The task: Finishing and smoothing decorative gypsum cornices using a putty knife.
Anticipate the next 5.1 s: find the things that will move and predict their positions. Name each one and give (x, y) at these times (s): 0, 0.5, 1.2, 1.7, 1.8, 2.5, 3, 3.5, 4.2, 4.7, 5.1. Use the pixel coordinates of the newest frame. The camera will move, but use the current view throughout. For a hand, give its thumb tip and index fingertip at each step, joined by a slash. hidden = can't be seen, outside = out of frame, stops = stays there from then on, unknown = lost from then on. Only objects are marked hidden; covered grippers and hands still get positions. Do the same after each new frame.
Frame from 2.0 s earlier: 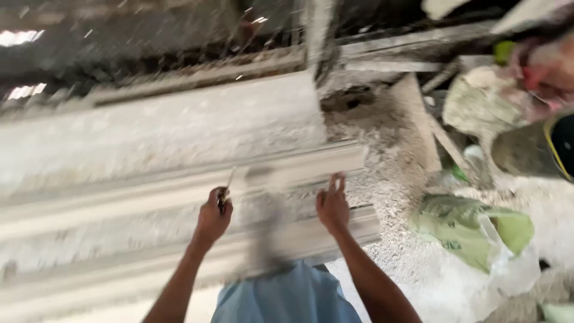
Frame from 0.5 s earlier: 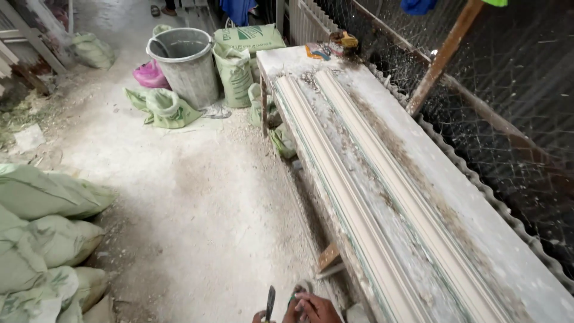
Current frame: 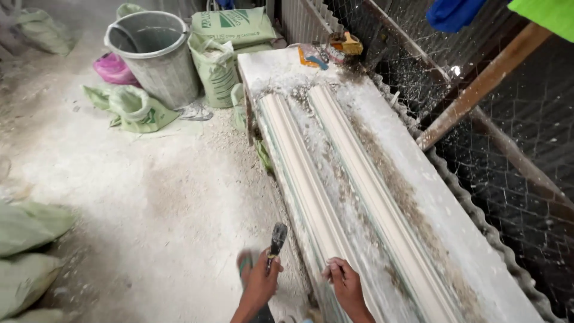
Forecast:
putty knife with dark handle: (274, 248) (286, 131) (297, 98) (310, 106) (311, 107) (311, 105) (312, 101) (312, 101) (308, 96) (308, 98) (294, 104)
left hand: (276, 260)/(271, 248) (289, 137)/(286, 133) (301, 107)/(297, 102) (315, 116)/(308, 110) (317, 118)/(309, 111) (316, 113)/(309, 109) (317, 108)/(310, 105) (317, 109)/(310, 105) (315, 103)/(308, 100) (314, 105)/(308, 101) (295, 106)/(292, 110)
right hand: (333, 265)/(326, 263) (327, 161)/(323, 165) (330, 132)/(331, 131) (325, 127)/(332, 119) stops

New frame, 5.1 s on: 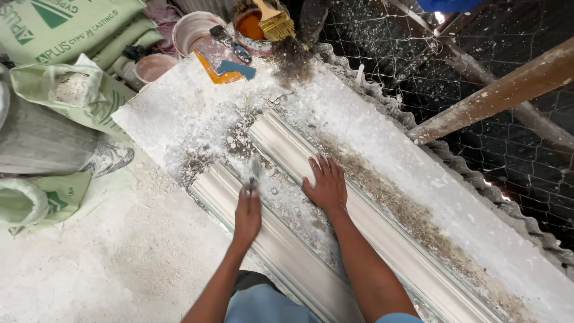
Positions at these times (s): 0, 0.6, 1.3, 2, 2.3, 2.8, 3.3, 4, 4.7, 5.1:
putty knife with dark handle: (254, 178) (225, 160) (234, 111) (231, 110) (232, 111) (237, 115) (241, 116) (244, 119) (247, 124) (250, 125)
left hand: (258, 190)/(254, 183) (219, 174)/(223, 160) (221, 109)/(234, 108) (216, 105)/(229, 106) (215, 107)/(229, 107) (222, 112)/(235, 111) (228, 112)/(241, 112) (229, 114)/(242, 114) (232, 119)/(245, 118) (237, 121)/(249, 120)
right hand: (304, 179)/(310, 159) (305, 182)/(311, 161) (301, 218)/(317, 212) (300, 216)/(318, 210) (301, 213)/(320, 209) (302, 212)/(320, 208) (303, 211)/(321, 207) (300, 208)/(319, 205) stops

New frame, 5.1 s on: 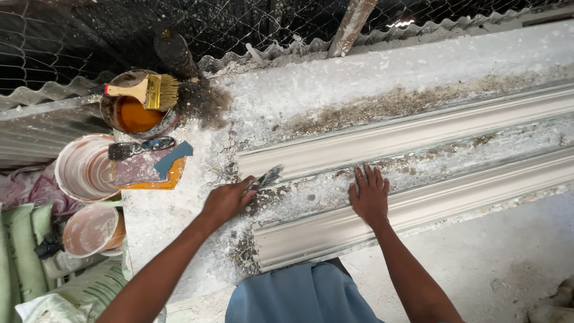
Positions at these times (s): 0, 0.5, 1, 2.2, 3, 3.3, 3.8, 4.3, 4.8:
putty knife with dark handle: (259, 183) (260, 181) (254, 182) (264, 182) (274, 178) (277, 178) (272, 178) (281, 176) (294, 173)
left hand: (250, 193)/(251, 180) (252, 192)/(254, 178) (247, 192)/(249, 180) (259, 192)/(259, 179) (270, 188)/(271, 176) (272, 188)/(273, 176) (269, 188)/(269, 175) (279, 187)/(279, 173) (289, 185)/(289, 171)

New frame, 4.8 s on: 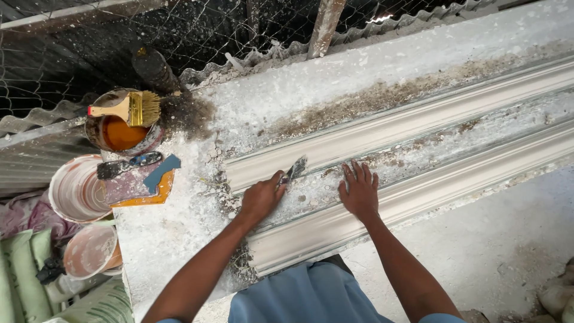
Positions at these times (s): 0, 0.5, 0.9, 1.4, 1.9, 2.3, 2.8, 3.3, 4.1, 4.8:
putty knife with dark handle: (287, 177) (290, 176) (294, 175) (295, 175) (294, 175) (296, 173) (305, 171) (314, 167) (342, 159) (351, 154)
left hand: (283, 189)/(282, 175) (287, 187)/(286, 174) (292, 186)/(290, 172) (295, 185)/(292, 172) (294, 184)/(291, 171) (297, 183)/(293, 170) (304, 180)/(301, 168) (311, 178)/(307, 166) (340, 166)/(332, 156) (350, 162)/(341, 152)
right hand: (343, 184)/(344, 166) (341, 184)/(343, 166) (340, 185)/(342, 167) (340, 184)/(342, 167) (340, 185)/(341, 168) (338, 184)/(340, 167) (337, 185)/(338, 167) (337, 184)/(338, 166) (433, 142)/(442, 126) (434, 142)/(446, 125)

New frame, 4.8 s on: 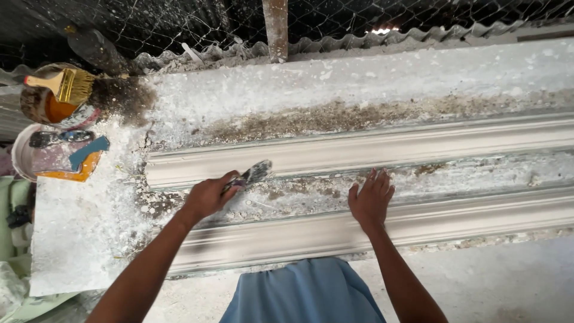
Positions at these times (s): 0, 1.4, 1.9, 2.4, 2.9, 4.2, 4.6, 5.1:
putty knife with dark handle: (243, 179) (244, 173) (261, 172) (265, 173) (263, 175) (278, 171) (278, 171) (291, 171)
left hand: (235, 187)/(237, 175) (239, 181)/(241, 169) (253, 179)/(255, 167) (258, 182)/(259, 169) (259, 184)/(261, 171) (270, 182)/(273, 169) (271, 181)/(273, 169) (284, 180)/(284, 168)

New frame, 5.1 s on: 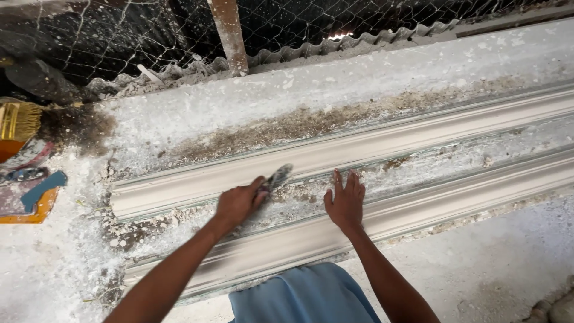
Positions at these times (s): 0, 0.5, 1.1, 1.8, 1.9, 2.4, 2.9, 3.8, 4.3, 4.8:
putty knife with dark handle: (269, 184) (272, 183) (282, 180) (287, 180) (292, 178) (285, 186) (260, 216) (268, 208) (266, 204) (292, 181)
left hand: (263, 195)/(262, 182) (266, 193)/(265, 180) (275, 190)/(274, 177) (283, 190)/(282, 177) (286, 190)/(285, 177) (280, 200)/(278, 186) (255, 230)/(253, 214) (267, 222)/(260, 211) (260, 217)/(255, 204) (290, 192)/(285, 181)
right hand: (329, 192)/(337, 170) (329, 191)/(337, 170) (329, 191)/(336, 169) (329, 191)/(337, 171) (329, 191)/(336, 171) (328, 192)/(336, 170) (323, 197)/(324, 189) (361, 222)/(358, 215) (407, 175)/(413, 160) (396, 172)/(406, 155)

